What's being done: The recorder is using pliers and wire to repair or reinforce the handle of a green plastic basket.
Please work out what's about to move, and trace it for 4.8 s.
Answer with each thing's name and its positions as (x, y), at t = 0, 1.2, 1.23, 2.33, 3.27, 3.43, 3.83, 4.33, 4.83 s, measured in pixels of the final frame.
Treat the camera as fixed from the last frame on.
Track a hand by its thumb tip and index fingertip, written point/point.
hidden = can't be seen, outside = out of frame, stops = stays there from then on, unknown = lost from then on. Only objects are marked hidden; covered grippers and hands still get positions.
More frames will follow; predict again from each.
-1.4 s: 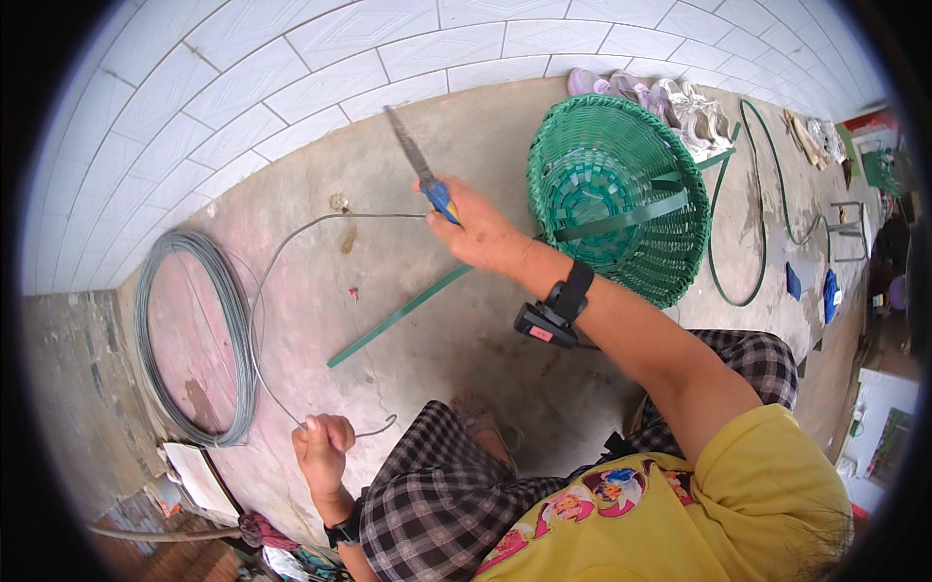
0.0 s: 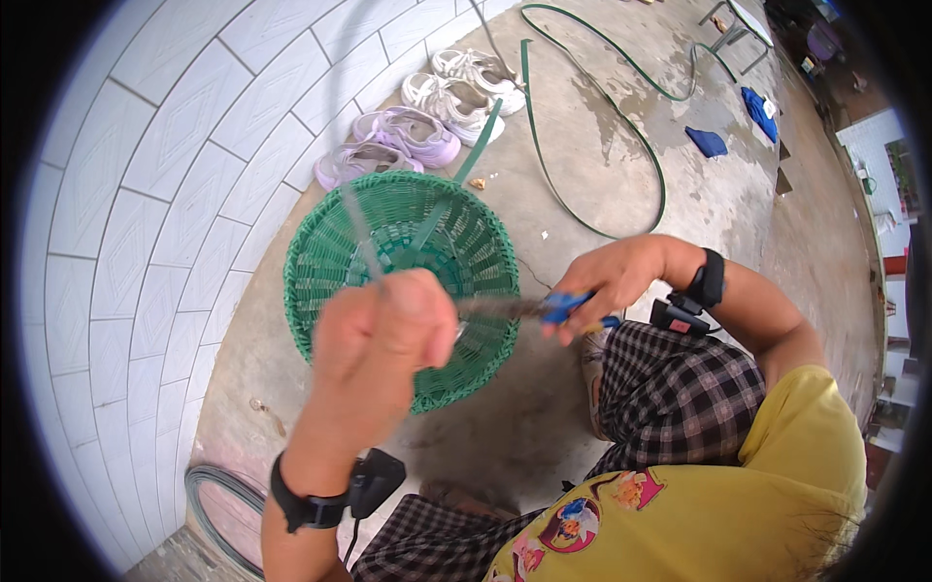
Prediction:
blue and yellow pliers: (542, 308) (541, 271) (541, 271) (541, 271) (541, 271) (541, 271) (541, 271) (541, 271) (527, 244)
piece of grey metal wire: (349, 196) (510, 126) (511, 126) (570, 127) (603, 188) (594, 173) (607, 203) (501, 159) (283, 121)
left hand: (412, 280)/(427, 345) (451, 235)/(436, 228) (465, 243)/(446, 235) (512, 343)/(488, 313) (524, 280)/(474, 245) (519, 288)/(475, 250) (503, 278)/(473, 251) (458, 259)/(450, 273) (297, 206)/(330, 217)
right hand: (576, 331)/(561, 333) (524, 112)/(552, 127) (525, 111)/(554, 127) (604, 85)/(641, 114) (633, 139)/(664, 162) (629, 139)/(662, 166) (642, 173)/(671, 205) (528, 138)/(538, 120) (536, 276)/(548, 241)

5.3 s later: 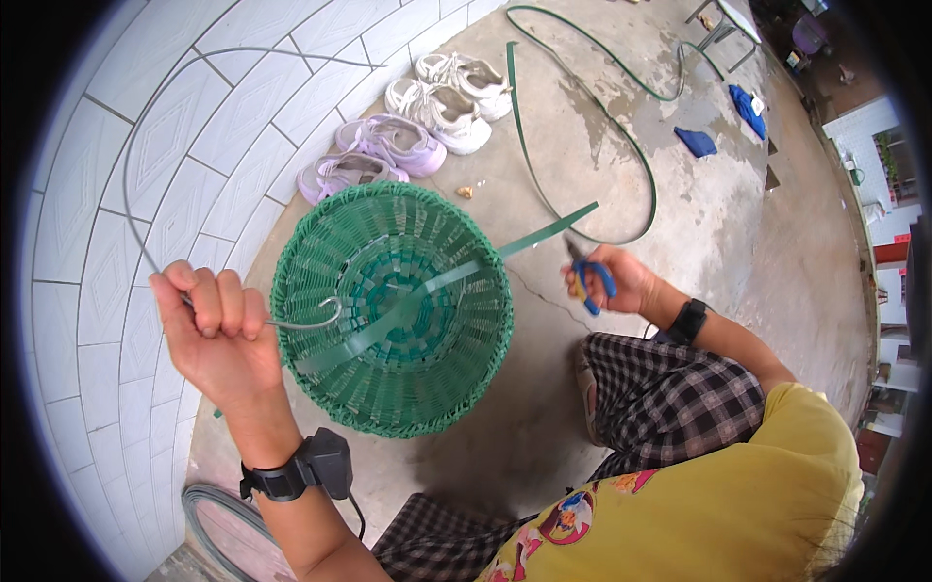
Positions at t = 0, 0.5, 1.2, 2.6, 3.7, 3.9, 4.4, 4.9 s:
blue and yellow pliers: (584, 271) (504, 272) (422, 346) (217, 494) (174, 455) (188, 468) (214, 521) (205, 460)
piece of grey metal wire: (146, 109) (127, 90) (167, 81) hidden hidden hidden hidden hidden
left hand: (155, 275)/(188, 282) (147, 271)/(191, 281) (191, 267)/(251, 280) unknown
right hand: (588, 256)/(567, 267) (511, 285)/(481, 284) (451, 390)/(454, 402) (347, 579)/(311, 580) (219, 503)/(217, 501) (242, 524)/(222, 517) outside/(261, 568) (252, 502)/(234, 507)

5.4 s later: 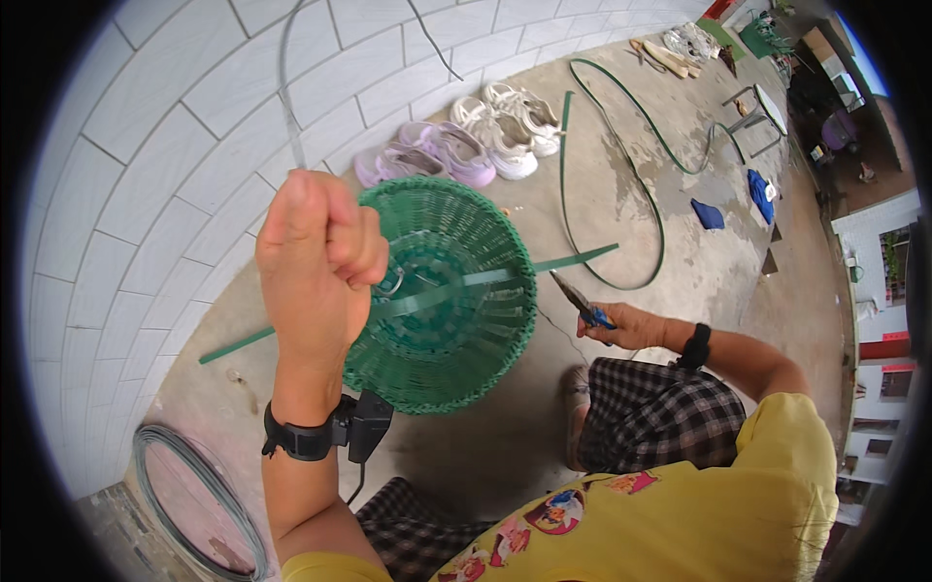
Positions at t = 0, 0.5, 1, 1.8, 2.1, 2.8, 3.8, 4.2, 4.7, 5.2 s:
blue and yellow pliers: (585, 308) (596, 330) stops
piece of grey metal wire: (282, 58) (592, 230) (599, 235) (582, 248) (584, 259) (590, 267) (626, 268) (628, 249) (647, 291) (633, 300)
green woven plastic basket: (430, 294) (430, 294) (418, 291) (411, 295) (410, 296) (414, 296) (425, 297) (427, 298) (437, 293) (457, 283)
left hand: (288, 172)/(337, 217) (557, 287)/(543, 300) (525, 311)/(492, 267) (522, 304)/(471, 260) (522, 313)/(472, 266) (523, 311)/(486, 269) (553, 303)/(517, 263) (558, 303)/(522, 265) (564, 310)/(536, 268) (570, 333)/(548, 293)
right hand: (589, 334)/(582, 329) (604, 245)/(605, 206) (631, 231)/(652, 239) (605, 245)/(629, 240) (599, 255)/(624, 246) (611, 259)/(636, 252) (644, 264)/(674, 257) (641, 245)/(669, 235) (664, 294)/(698, 298) (653, 293)/(670, 292)

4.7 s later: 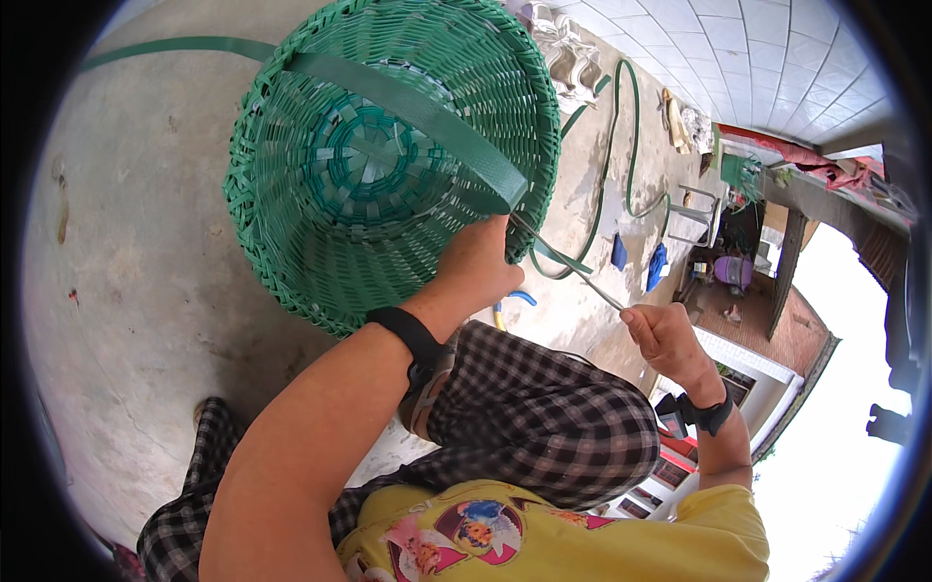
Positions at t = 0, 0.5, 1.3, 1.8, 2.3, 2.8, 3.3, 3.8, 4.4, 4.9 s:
piece of grey metal wire: (604, 295) (589, 295) (560, 295) (555, 306) (550, 308) (555, 318) (567, 284) (607, 321) (599, 341) (609, 362)
green woven plastic basket: (390, 160) (414, 162) (429, 174) (415, 212) (424, 246) (424, 254) (422, 185) (495, 220) (520, 231) (534, 246)
left hand: (510, 263)/(500, 201) (501, 288)/(491, 232) (514, 305)/(512, 254) (522, 326)/(504, 262) (520, 330)/(505, 266) (512, 324)/(508, 270) (531, 305)/(524, 244) (542, 337)/(537, 277) (523, 342)/(524, 281) (528, 344)/(531, 287)
right hand: (624, 309)/(644, 329) (614, 302)/(623, 309) (597, 323)/(580, 300) (595, 332)/(578, 311) (594, 333)/(574, 308) (599, 339)/(569, 311) (630, 327)/(605, 291) (646, 370)/(639, 328) (624, 390)/(619, 356) (623, 414)/(631, 380)

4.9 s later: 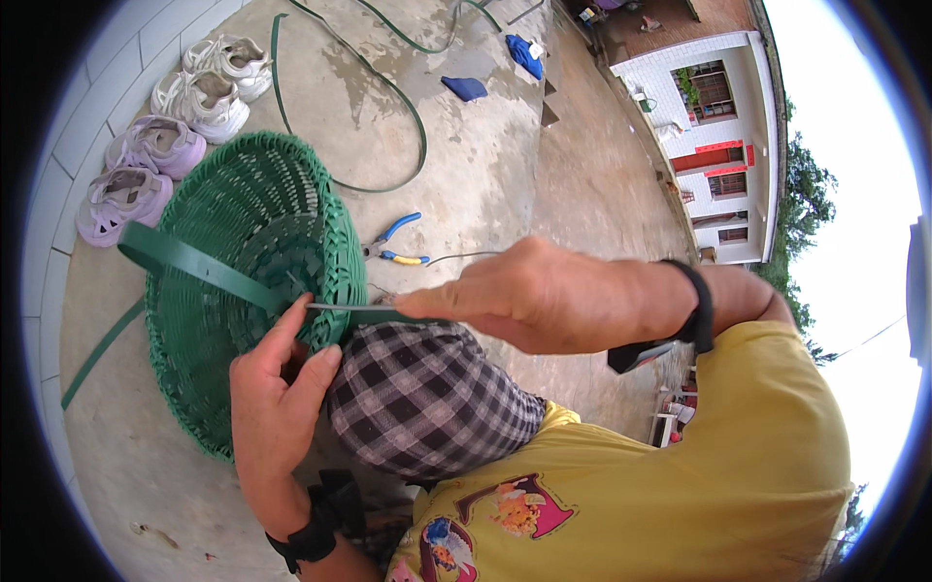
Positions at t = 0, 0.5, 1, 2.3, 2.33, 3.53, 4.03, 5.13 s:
piece of grey metal wire: (379, 307) (335, 287) hidden hidden hidden (443, 254) (334, 295) (392, 46)
green woven plastic basket: (255, 291) (248, 291) (230, 336) (292, 277) (291, 276) (277, 263) (259, 290) (210, 318)
left hand: (329, 350)/(303, 296) (332, 326)/(324, 287) (332, 323)/(328, 305) (327, 314)/(320, 333) (323, 311)/(319, 329) (359, 304)/(350, 267) (365, 303)/(356, 283) (324, 247)/(285, 232)
right hand: (476, 313)/(419, 297) (455, 247)/(389, 246) (374, 216)/(298, 246) (291, 158)/(258, 161) (304, 159)/(268, 163) (488, 265)/(444, 252) (338, 226)/(269, 223) (302, 169)/(301, 160)

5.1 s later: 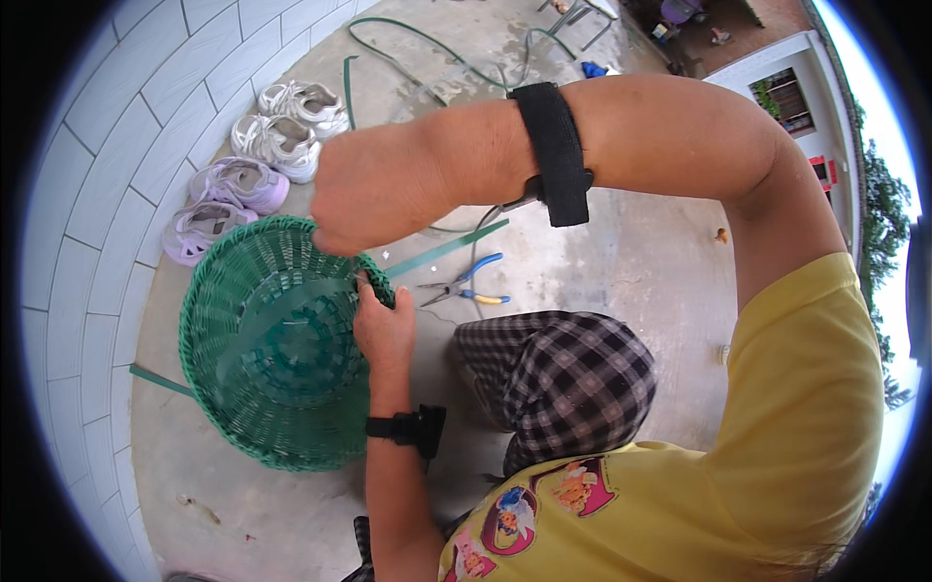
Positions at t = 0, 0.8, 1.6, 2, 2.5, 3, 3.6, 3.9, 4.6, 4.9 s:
piece of grey metal wire: (437, 96) (404, 69) (420, 109) (411, 108) (352, 69) (333, 87) (156, 301) (178, 367) (217, 295) (230, 285)
green woven plastic basket: (288, 343) (282, 359) (293, 347) (285, 348) (281, 371) (267, 362) (239, 353) (279, 307) (322, 322) (322, 322)
left hand: (400, 287)/(363, 271) (380, 308)/(347, 288) (176, 411)/(163, 403) (193, 387)/(197, 389) (257, 464)/(241, 442) (256, 461)/(238, 445) (274, 441)/(264, 431) (292, 419)/(274, 410) (214, 349)/(229, 333) (222, 340)/(235, 319)
right hand: (362, 224)/(360, 215) (437, 225)/(444, 219) (510, 102)/(521, 118) (530, 121)/(556, 151) (481, 145)/(506, 183) (469, 193)/(506, 222) (290, 363)/(324, 398) (278, 449)/(321, 464) (287, 427)/(321, 400) (287, 238)/(300, 234)

